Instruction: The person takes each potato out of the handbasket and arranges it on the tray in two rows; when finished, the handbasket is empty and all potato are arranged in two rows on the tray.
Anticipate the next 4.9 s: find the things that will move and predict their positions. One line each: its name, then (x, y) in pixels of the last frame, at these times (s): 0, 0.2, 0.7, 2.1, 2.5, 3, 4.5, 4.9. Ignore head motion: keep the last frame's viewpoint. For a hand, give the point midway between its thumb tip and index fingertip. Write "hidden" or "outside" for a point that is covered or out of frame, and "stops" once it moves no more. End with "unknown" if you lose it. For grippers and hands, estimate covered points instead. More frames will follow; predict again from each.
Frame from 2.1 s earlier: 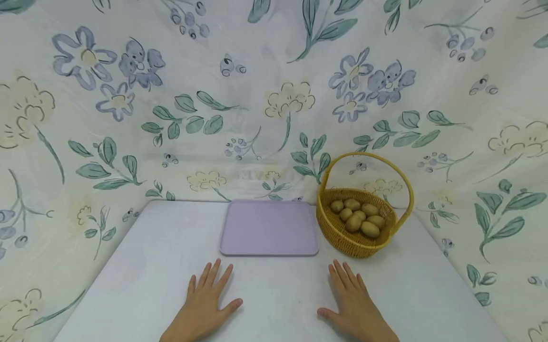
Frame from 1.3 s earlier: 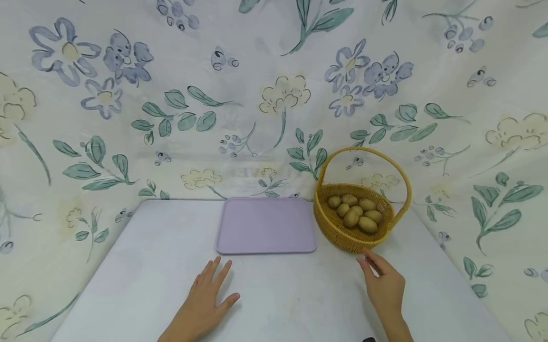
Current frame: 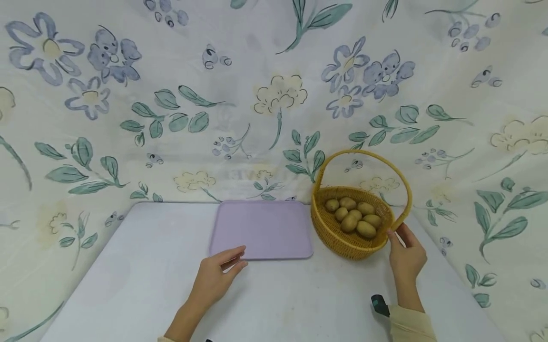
left hand: (241, 256) (253, 247) (293, 224) (355, 197) (363, 192) (366, 184) (356, 221) (356, 223)

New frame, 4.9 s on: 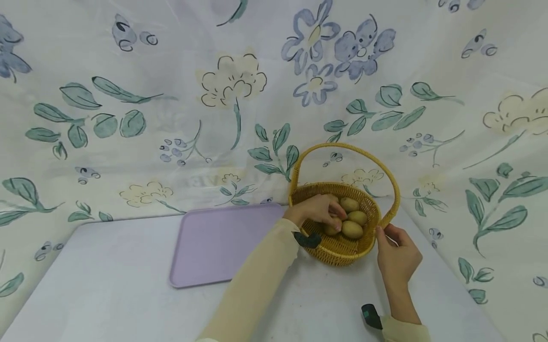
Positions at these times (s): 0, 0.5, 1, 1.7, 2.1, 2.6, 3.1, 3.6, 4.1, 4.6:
small round potato: (332, 229) (333, 229) (335, 226) (334, 224) (335, 224) (334, 226) (334, 226) (335, 226) (325, 218) (272, 216)
left hand: (338, 225) (339, 227) (338, 229) (337, 228) (338, 228) (339, 227) (338, 229) (339, 226) (328, 218) (277, 216)

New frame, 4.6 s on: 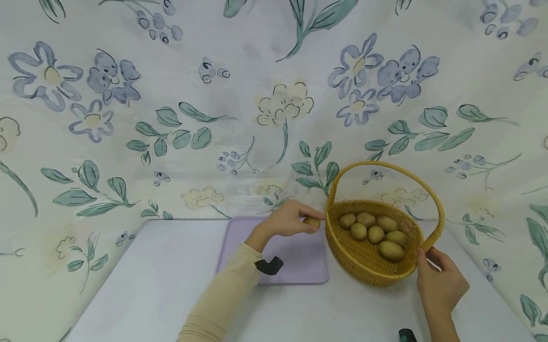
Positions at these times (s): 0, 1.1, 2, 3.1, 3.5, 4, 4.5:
small round potato: (312, 224) (238, 228) (237, 224) stops
left hand: (315, 225) (238, 222) (231, 216) (228, 217) (225, 213) (241, 204) (287, 197)

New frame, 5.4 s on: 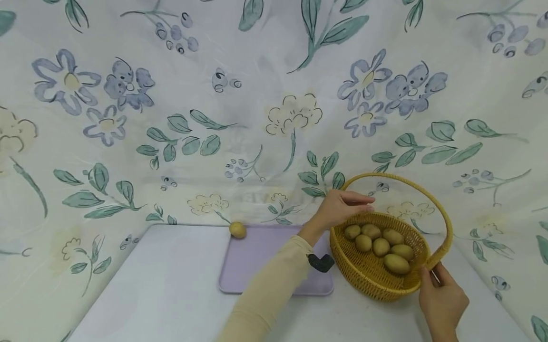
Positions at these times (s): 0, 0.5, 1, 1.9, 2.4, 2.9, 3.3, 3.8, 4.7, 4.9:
left hand: (368, 205) (387, 207) (400, 222) (402, 222) (401, 247) (398, 263) (396, 265) stops

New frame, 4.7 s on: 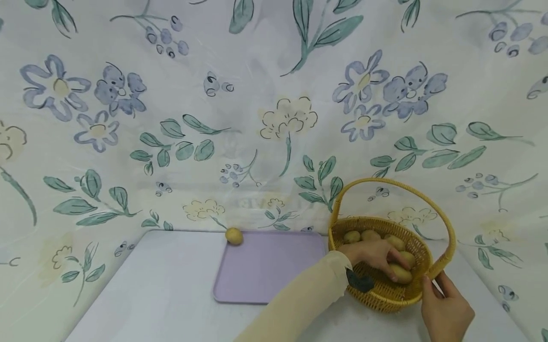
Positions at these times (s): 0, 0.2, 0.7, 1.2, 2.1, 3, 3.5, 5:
large oval potato: (400, 274) (399, 274) (400, 273) (400, 272) (402, 260) (324, 237) (285, 233) (249, 233)
left hand: (398, 276) (397, 277) (398, 276) (399, 273) (399, 259) (321, 235) (281, 232) (247, 232)

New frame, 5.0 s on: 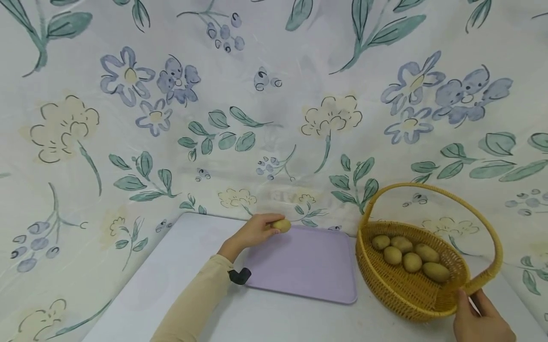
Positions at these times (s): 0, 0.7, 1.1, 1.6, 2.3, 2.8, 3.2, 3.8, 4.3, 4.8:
left hand: (277, 224) (280, 230) (280, 230) (278, 233) (281, 232) (310, 228) (340, 224) (404, 234) (427, 229) (441, 229)

